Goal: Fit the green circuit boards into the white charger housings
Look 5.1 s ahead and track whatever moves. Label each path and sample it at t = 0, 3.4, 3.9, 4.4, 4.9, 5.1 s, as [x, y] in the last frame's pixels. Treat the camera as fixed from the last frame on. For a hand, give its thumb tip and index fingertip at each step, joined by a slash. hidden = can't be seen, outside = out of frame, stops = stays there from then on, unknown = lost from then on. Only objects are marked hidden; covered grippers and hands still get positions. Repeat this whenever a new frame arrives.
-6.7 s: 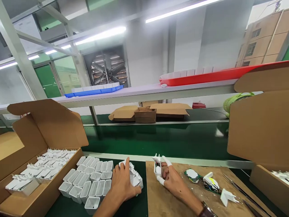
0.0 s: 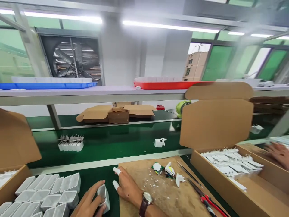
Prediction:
white charger housing: hidden [111, 183] [108, 190] [106, 187] [102, 186] [102, 187]
green circuit board with plug cap: [157, 168] [157, 168] [129, 183] [115, 174] [110, 184] [110, 183]
right hand: [115, 183]/[111, 169] [123, 135]/[122, 131] [137, 193]/[128, 181] [120, 183]/[117, 164] [123, 190]/[113, 174] [120, 190]/[113, 170]

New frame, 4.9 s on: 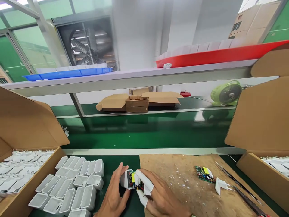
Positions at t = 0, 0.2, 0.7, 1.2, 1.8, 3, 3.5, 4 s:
white charger housing: [125, 180] [126, 181] [127, 181] [129, 184] [131, 185] hidden hidden [131, 177]
left hand: [124, 186]/[120, 165] [125, 186]/[122, 165] [126, 187]/[122, 166] [131, 192]/[125, 167] [132, 189]/[128, 166] unknown
right hand: [148, 191]/[138, 173] [146, 190]/[137, 169] [143, 190]/[136, 168] [136, 194]/[133, 171] [136, 191]/[128, 182] unknown

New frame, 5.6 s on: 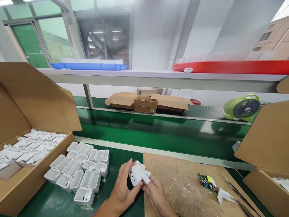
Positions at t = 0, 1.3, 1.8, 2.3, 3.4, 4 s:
white charger housing: [135, 175] [141, 158] stops
white charger housing: [84, 197] [84, 197] [109, 186] [127, 178] [129, 176] [129, 179]
green circuit board with plug cap: [208, 183] [208, 183] [208, 183] [209, 188] [138, 177] [138, 179]
left hand: [137, 180]/[132, 160] [99, 172]/[94, 163] unknown

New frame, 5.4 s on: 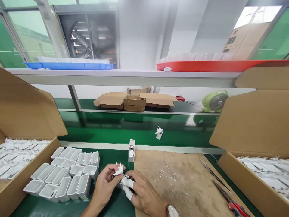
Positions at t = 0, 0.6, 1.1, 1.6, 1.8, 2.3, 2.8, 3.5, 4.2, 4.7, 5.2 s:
white charger housing: [124, 181] [125, 181] [125, 180] [125, 178] [125, 178] [124, 178] [125, 179] [120, 161] [123, 157] [123, 157] [125, 158]
left hand: [121, 173]/[119, 171] [123, 181]/[127, 178] unknown
right hand: [127, 188]/[119, 183] [132, 195]/[123, 182] unknown

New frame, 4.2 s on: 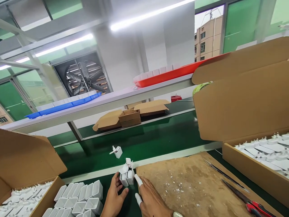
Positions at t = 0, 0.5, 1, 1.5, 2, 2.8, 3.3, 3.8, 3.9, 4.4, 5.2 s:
white charger with plug cap: [118, 152] [118, 152] [118, 152] [106, 154] [104, 158] outside outside outside [124, 216] [115, 189] [118, 190]
left hand: [127, 187]/[118, 172] [126, 186]/[120, 160] [129, 188]/[122, 160] [103, 155]/[99, 147] [101, 159]/[101, 154] outside/[130, 203] [127, 212]/[126, 211] [129, 215]/[129, 210] outside/[130, 206] [119, 187]/[121, 162] [124, 182]/[125, 174]
right hand: [142, 197]/[133, 180] [142, 203]/[133, 184] [139, 204]/[136, 193] [143, 202]/[139, 198] [139, 193]/[135, 187] outside/[122, 201] outside/[125, 216] outside/[123, 202] outside/[125, 199] [133, 171]/[133, 156] [132, 173]/[130, 172]

